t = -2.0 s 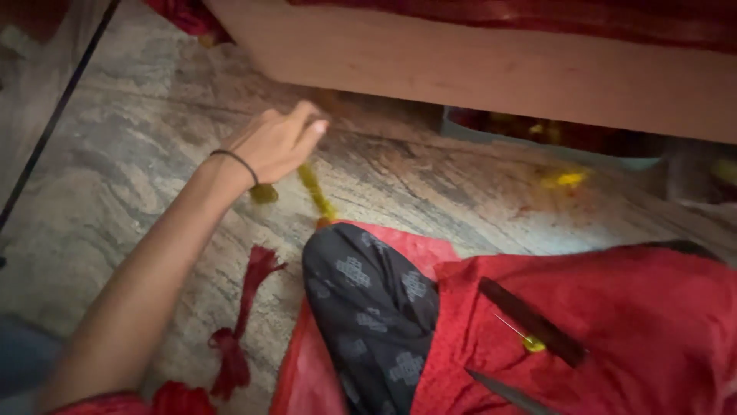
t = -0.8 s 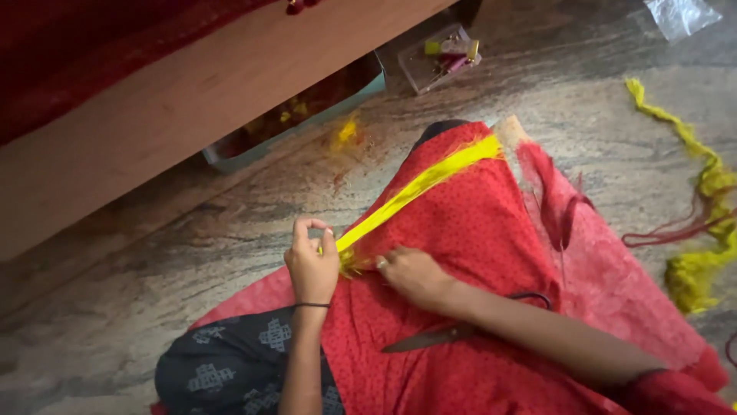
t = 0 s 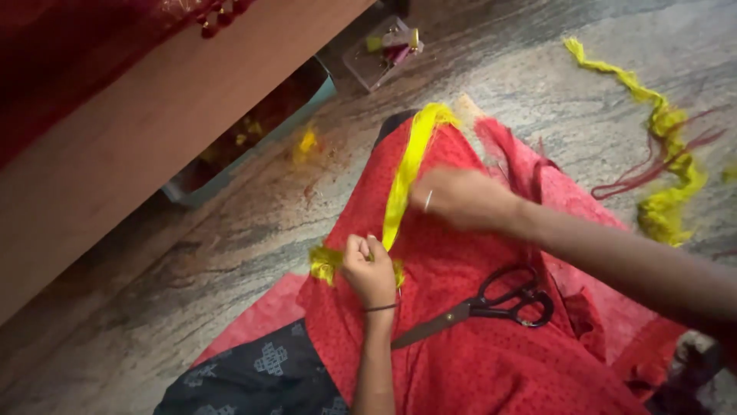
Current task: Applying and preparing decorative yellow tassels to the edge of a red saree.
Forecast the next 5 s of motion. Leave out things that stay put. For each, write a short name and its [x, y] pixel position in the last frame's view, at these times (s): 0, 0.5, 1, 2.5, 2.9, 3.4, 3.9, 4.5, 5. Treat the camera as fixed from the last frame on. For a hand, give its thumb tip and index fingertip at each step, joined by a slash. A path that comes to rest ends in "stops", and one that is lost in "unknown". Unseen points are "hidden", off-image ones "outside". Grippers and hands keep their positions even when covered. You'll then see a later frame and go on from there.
dark brown comb: [412, 201] [437, 129] [415, 108] [450, 102] [458, 100] [408, 81] [429, 73] [398, 238] [468, 118]
yellow silk thread bundle: [401, 196] [414, 193] [411, 198] [406, 205] [408, 199] [399, 205] [398, 207] [398, 212] [391, 216]
left hand: [369, 237]/[364, 259] [371, 246]/[369, 266] [380, 244]/[377, 263] [360, 270]/[358, 283] [358, 276]/[356, 285] [354, 280]/[353, 291] stops
right hand: [431, 204]/[421, 198] [452, 141]/[448, 132] [445, 134]/[436, 120] [455, 107]/[443, 84] [464, 99]/[454, 85] [440, 104]/[431, 86] [458, 94]/[449, 77] [441, 233]/[414, 226] [471, 147]/[468, 146]

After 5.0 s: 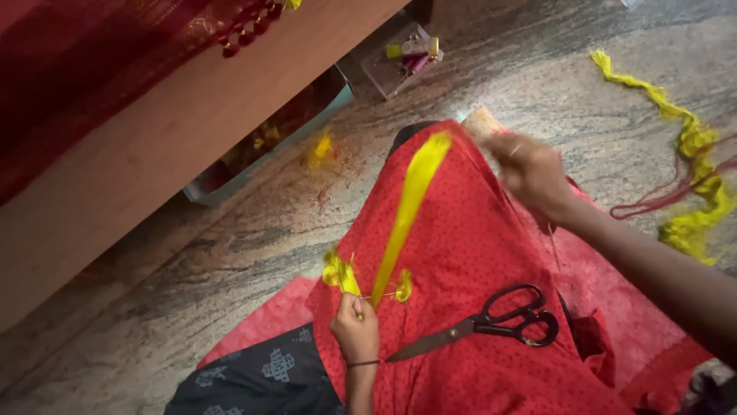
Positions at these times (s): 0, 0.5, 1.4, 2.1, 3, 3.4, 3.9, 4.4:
dark brown comb: [481, 141] [462, 131] [441, 195] [456, 164] [421, 356] stops
yellow silk thread bundle: [400, 231] [402, 227] [401, 224] [397, 232] [333, 271] [333, 262] [260, 293] [149, 263]
left hand: [359, 299]/[357, 309] [359, 301]/[357, 311] [359, 301]/[357, 311] [360, 303]/[360, 313] [289, 265]/[274, 254] [292, 259]/[306, 229] [192, 265]/[269, 243] [67, 246]/[155, 153]
right hand: [483, 169]/[480, 168] [492, 171]/[468, 145] [490, 202]/[461, 192] [491, 174]/[480, 161] [377, 247]/[376, 255] [344, 257]/[354, 259] [269, 226]/[239, 204] [200, 262]/[201, 249]

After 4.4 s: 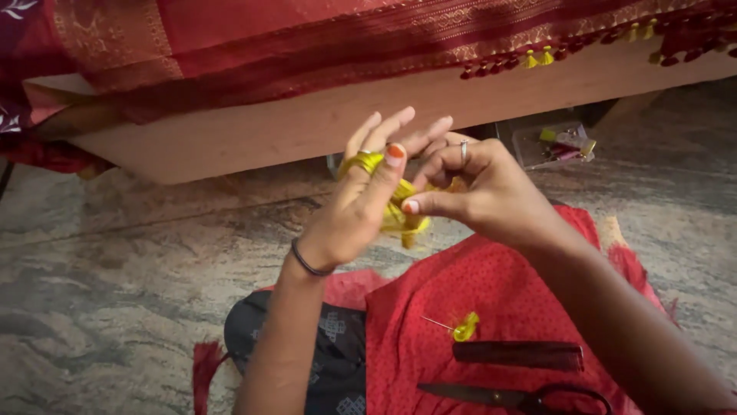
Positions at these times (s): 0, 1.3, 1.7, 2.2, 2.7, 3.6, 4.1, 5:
yellow silk thread bundle: [391, 190] [407, 168] [395, 176] [403, 180] [417, 207] [382, 207] [388, 212] [414, 241]
left hand: [401, 157]/[439, 126] [376, 110]/[420, 112] [373, 116]/[413, 114] [362, 127]/[405, 128] [392, 145]/[420, 146] [356, 151]/[375, 139] [285, 164]/[317, 168] [363, 188]/[389, 198]
right hand: [409, 207]/[410, 199] [427, 190]/[420, 183] [402, 198]/[415, 212] [441, 201]/[432, 212] [526, 295]/[506, 282] [410, 217]/[399, 221] [521, 246]/[515, 247] [424, 254]/[416, 266]

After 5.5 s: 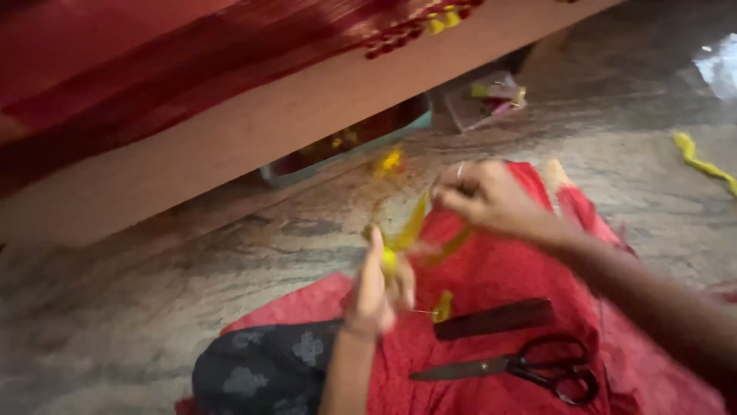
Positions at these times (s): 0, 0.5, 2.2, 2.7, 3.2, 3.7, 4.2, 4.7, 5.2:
yellow silk thread bundle: [403, 236] [461, 366] [346, 285] [298, 234] [295, 235] [284, 220] [275, 219] [277, 222] [280, 225]
folded yellow silk thread bundle: hidden [532, 181] [701, 204] [620, 280] stops
left hand: [370, 230]/[430, 254] [380, 316]/[407, 329] [217, 252]/[248, 255] [305, 189]/[338, 157] [273, 185]/[310, 149] [239, 168]/[282, 139] [225, 170]/[264, 141] [224, 172]/[259, 150] [225, 175]/[262, 166]
right hand: [441, 196]/[436, 197] [648, 86]/[648, 93] [632, 229]/[640, 226] [371, 208]/[359, 200] [312, 244]/[297, 227] [319, 234]/[322, 225] [309, 231]/[307, 223] [305, 224]/[300, 223] [291, 235]/[294, 241]

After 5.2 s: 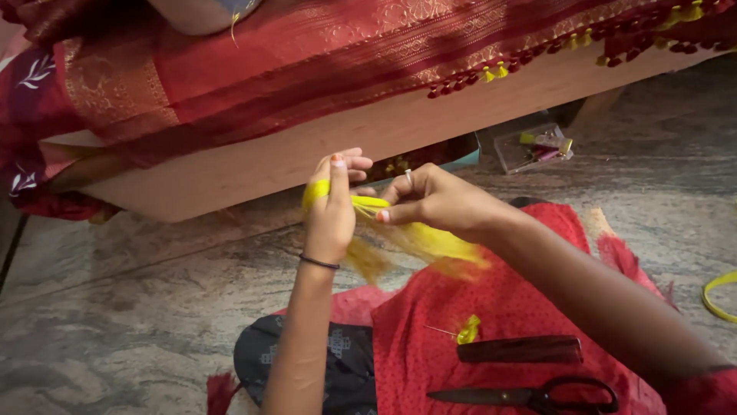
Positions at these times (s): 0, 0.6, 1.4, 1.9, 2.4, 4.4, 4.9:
yellow silk thread bundle: [371, 207] [371, 208] [372, 219] [338, 221] [384, 236] [592, 167] [562, 189]
thin yellow thread strand: hidden hidden hidden hidden [401, 220] [345, 251] [306, 247]
left hand: [336, 157]/[361, 155] [343, 164]/[372, 174] [321, 160]/[355, 171] [368, 180]/[378, 186] [294, 184]/[318, 184] [299, 246]/[311, 248] [276, 245]/[277, 251]
right hand: [381, 217]/[381, 223] [370, 226]/[375, 222] [422, 251]/[421, 263] [421, 230]/[415, 219] [444, 254]/[439, 259] [674, 136]/[683, 137] unknown

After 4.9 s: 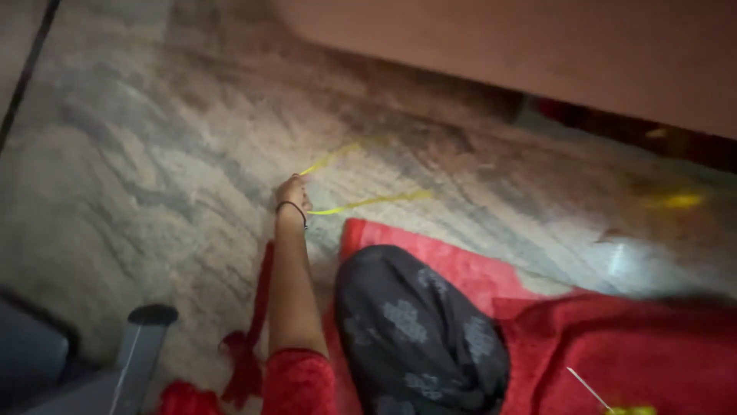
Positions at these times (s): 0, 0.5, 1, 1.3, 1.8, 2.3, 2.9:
yellow silk thread bundle: [698, 230] [664, 264] [609, 320] [575, 298] [581, 294] [618, 295] [583, 318]
thin yellow thread strand: [336, 184] [249, 217] stops
left hand: [303, 173]/[303, 181] [245, 174]/[221, 164] [610, 315]/[600, 310] [510, 271]/[493, 271] [501, 259]/[493, 259] [524, 267]/[519, 260] [702, 360]/[676, 351]

